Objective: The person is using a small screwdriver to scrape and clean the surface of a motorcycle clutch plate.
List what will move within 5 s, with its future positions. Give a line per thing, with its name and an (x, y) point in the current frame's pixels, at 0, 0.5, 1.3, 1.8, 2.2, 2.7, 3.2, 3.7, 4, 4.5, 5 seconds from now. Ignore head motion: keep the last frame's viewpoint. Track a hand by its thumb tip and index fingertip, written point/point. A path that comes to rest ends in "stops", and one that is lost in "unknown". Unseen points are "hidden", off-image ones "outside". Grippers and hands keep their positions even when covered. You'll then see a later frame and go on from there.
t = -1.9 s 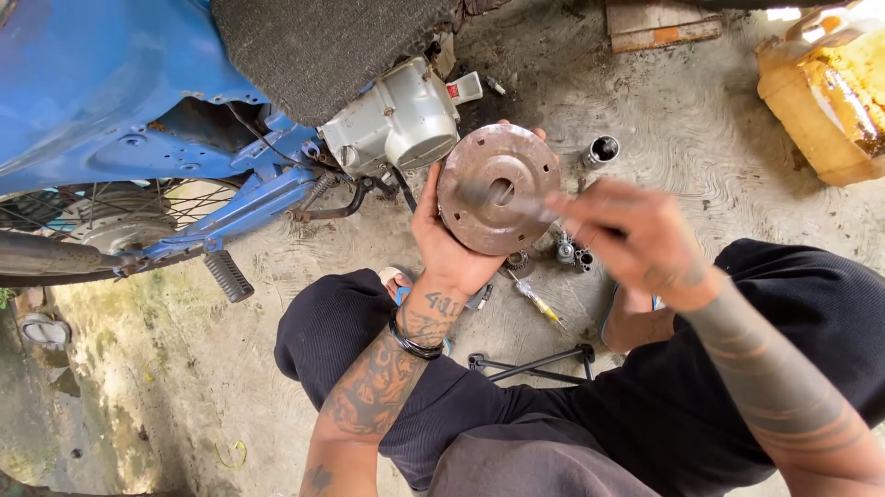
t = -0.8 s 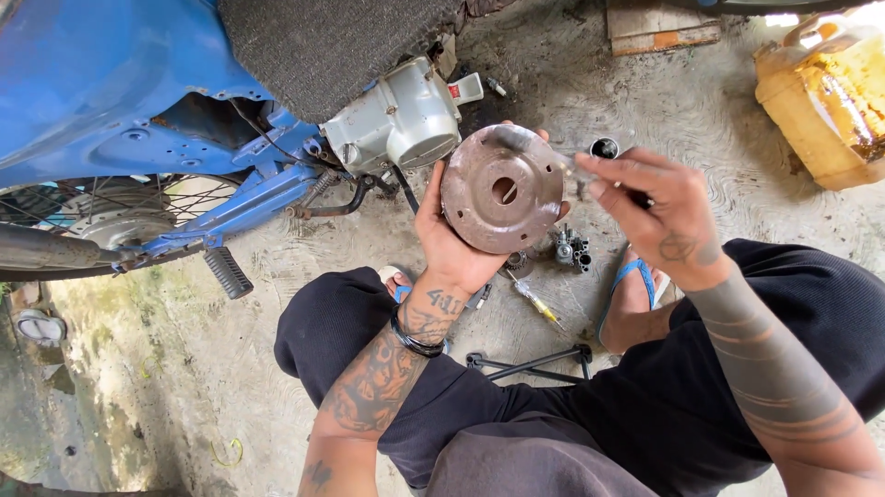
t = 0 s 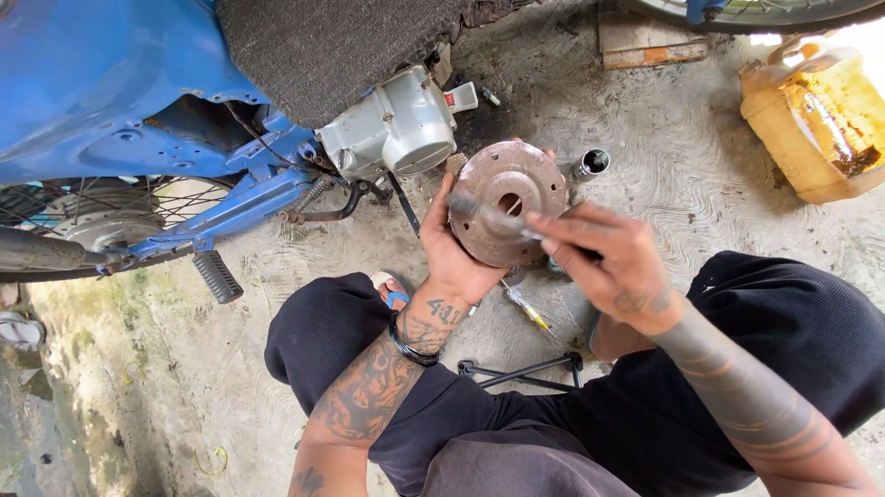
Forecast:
clear-handled toothbrush: (526, 229) (562, 172) (528, 231) (571, 172) (542, 214) (559, 190) (531, 227) (530, 226) (527, 232) (562, 184) (529, 233)
left hand: (443, 173)/(499, 166) (456, 163)/(517, 155) (449, 167)/(500, 168) (449, 157)/(513, 149) (441, 166)/(503, 155) (437, 167)/(499, 139) (432, 170)/(490, 157) (429, 171)/(484, 160) (430, 169)/(487, 157) (441, 173)/(503, 143) (443, 174)/(498, 164)
right hand: (544, 242)/(528, 227) (583, 195)/(569, 173) (550, 238)/(532, 225) (590, 194)/(579, 172) (562, 231)/(550, 219) (581, 215)/(569, 185) (557, 240)/(545, 228) (553, 236)/(538, 225) (550, 248)/(535, 233) (586, 211)/(573, 180) (552, 243)/(539, 231)

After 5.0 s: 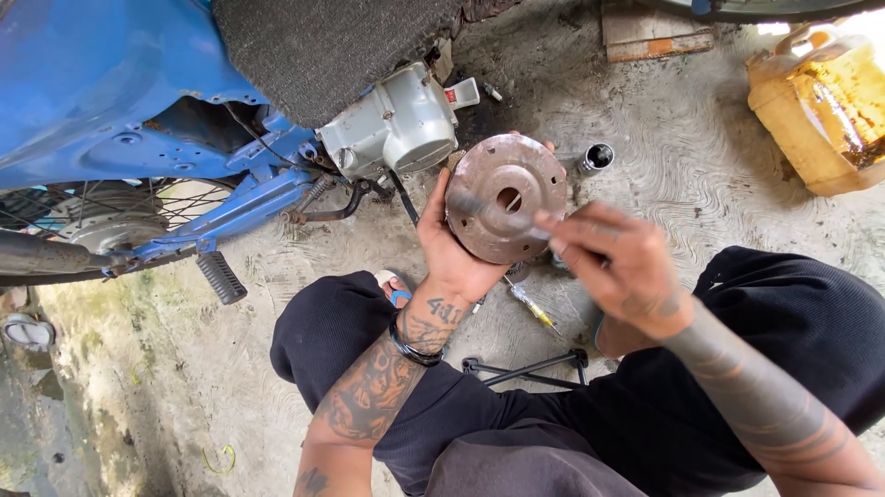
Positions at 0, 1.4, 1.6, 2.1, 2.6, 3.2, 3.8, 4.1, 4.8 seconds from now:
round rusty metal clutch plate: (507, 197) (519, 202) (515, 199) (507, 195) (499, 190) (500, 188) (489, 183) (489, 185) (495, 190)
clear-handled toothbrush: (528, 229) (557, 184) (552, 198) (532, 231) (540, 213) (541, 214) (555, 193) (541, 206) (543, 209)
left hand: (442, 170)/(497, 160) (462, 160)/(510, 159) (458, 165)/(505, 157) (440, 166)/(491, 157) (428, 159)/(492, 145) (426, 156)/(491, 144) (416, 160)/(482, 136) (414, 156)/(478, 141) (423, 160)/(487, 143)
right hand: (552, 240)/(538, 228) (585, 203)/(569, 187) (576, 216)/(563, 199) (553, 242)/(540, 232) (563, 228)/(548, 214) (563, 227)/(550, 216) (575, 213)/(566, 198) (565, 221)/(549, 211) (567, 222)/(552, 211)

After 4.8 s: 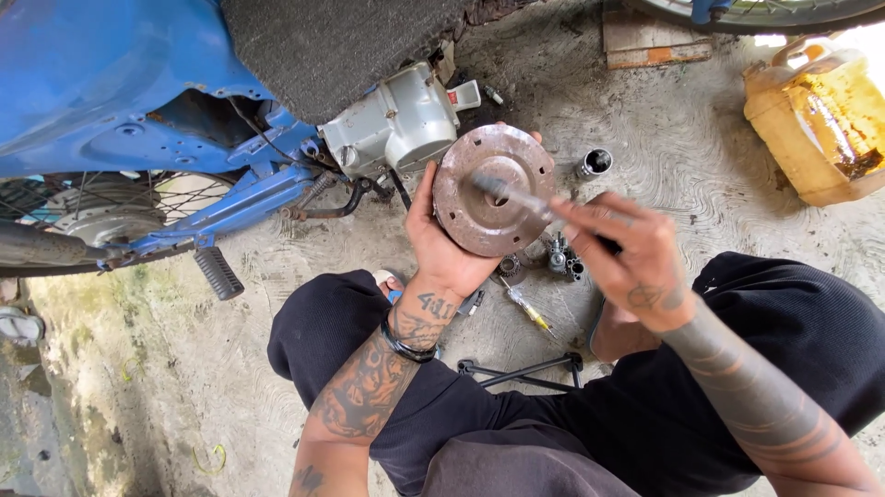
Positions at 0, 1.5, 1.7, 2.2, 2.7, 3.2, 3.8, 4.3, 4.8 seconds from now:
round rusty metal clutch plate: (495, 191) (510, 200) (512, 203) (515, 202) (477, 176) (489, 178) (504, 188) (505, 197) (510, 201)
clear-handled toothbrush: (543, 210) (554, 193) (549, 197) (542, 204) (577, 174) (571, 181) (541, 211) (551, 184) (524, 235)
left hand: (424, 160)/(488, 144) (443, 156)/(504, 147) (452, 168)/(504, 163) (457, 169)/(510, 166) (399, 155)/(459, 137) (406, 161)/(458, 152) (436, 181)/(487, 116) (442, 200)/(496, 127) (448, 194)/(507, 131)
right hand: (566, 223)/(551, 212) (572, 210)/(558, 196) (566, 214)/(556, 199) (564, 216)/(548, 203) (594, 196)/(587, 175) (588, 196)/(583, 175) (558, 225)/(545, 213) (581, 200)/(557, 194) (542, 243)/(531, 242)

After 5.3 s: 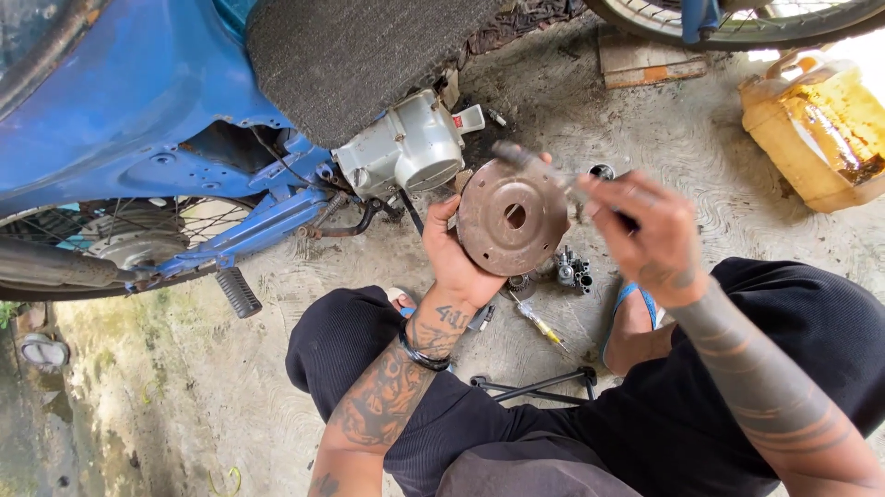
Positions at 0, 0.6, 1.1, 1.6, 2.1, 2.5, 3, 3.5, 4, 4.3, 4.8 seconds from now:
round rusty metal clutch plate: (513, 215) (485, 201) (510, 219) (505, 215) (480, 203) (484, 206) (486, 209) (513, 225) (473, 201) (483, 202) (513, 220)
clear-handled toothbrush: (567, 186) (532, 245) (529, 246) (531, 246) (551, 227) (557, 218) (554, 213) (565, 200) (582, 188) (524, 246) (533, 236)
left hand: (452, 203)/(505, 158) (421, 183)/(475, 134) (449, 194)/(505, 149) (446, 191)/(509, 148) (418, 179)/(479, 135) (421, 186)/(483, 139) (426, 187)/(485, 139) (459, 196)/(519, 157) (404, 179)/(466, 124) (433, 185)/(476, 154) (454, 198)/(513, 157)
right hand: (584, 202)/(578, 192) (557, 246)/(545, 241) (561, 258)/(539, 237) (566, 257)/(542, 240) (591, 241)/(572, 227) (598, 235)/(577, 219) (581, 230)/(566, 205) (584, 217)/(576, 194) (603, 207)/(596, 199) (553, 253)/(539, 248) (561, 253)/(546, 231)

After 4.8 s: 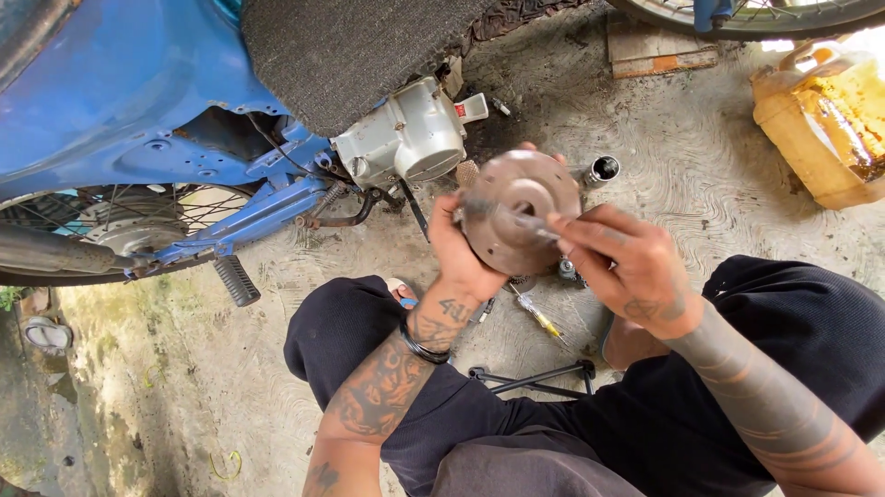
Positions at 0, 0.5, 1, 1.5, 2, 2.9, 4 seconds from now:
round rusty metal clutch plate: (520, 213) (517, 213) (476, 188) (463, 171) (473, 184) (475, 181) (496, 194)
clear-handled toothbrush: (539, 229) (579, 181) (577, 194) (559, 223) (594, 188) (548, 244) (531, 245)
left hand: (460, 189)/(521, 148) (461, 183)/(522, 150) (416, 167)/(470, 112) (398, 156)/(453, 96) (406, 166)/(472, 107) (408, 173)/(449, 150) (434, 181)/(482, 135)
right hand: (568, 247)/(553, 224) (604, 206)/(599, 175) (602, 218)/(592, 190) (586, 239)/(573, 215) (621, 208)/(610, 192) (582, 257)/(562, 241) (561, 249)/(542, 241)

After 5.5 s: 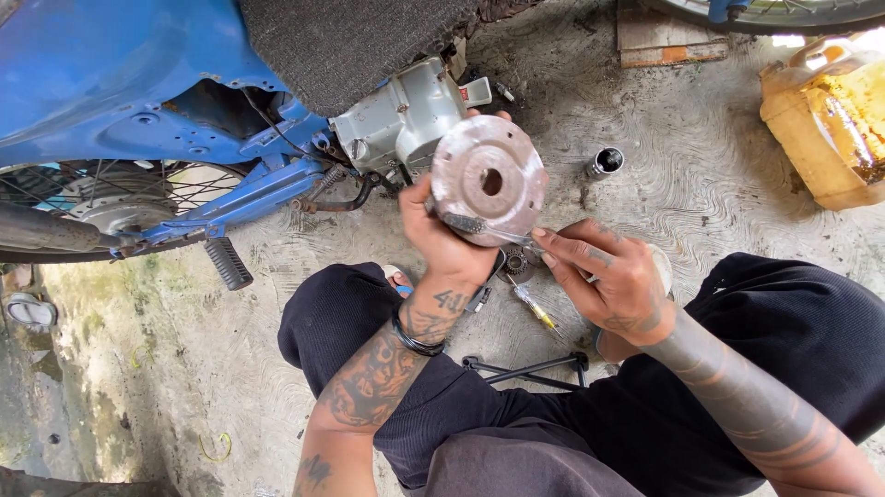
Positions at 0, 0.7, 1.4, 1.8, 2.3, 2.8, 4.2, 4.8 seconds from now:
round rusty metal clutch plate: (488, 181) (523, 203) (469, 170) (453, 159) (528, 201) (517, 196) (510, 190) (500, 186)
clear-handled toothbrush: (520, 239) (552, 211) (533, 242) (577, 185) (588, 170) (544, 220) (552, 233) (598, 198)
left hand: (426, 172)/(453, 149) (468, 193)/(512, 138) (393, 156)/(433, 135) (381, 143)/(439, 85) (477, 172)/(535, 141) (463, 166)/(526, 127) (460, 161)/(516, 120) (442, 158)/(508, 114)
right hand: (550, 246)/(534, 236) (570, 225)/(560, 212) (562, 251)/(542, 242) (598, 205)/(590, 181) (609, 196)/(606, 172) (568, 234)/(560, 211) (586, 246)/(569, 229) (627, 215)/(615, 200)

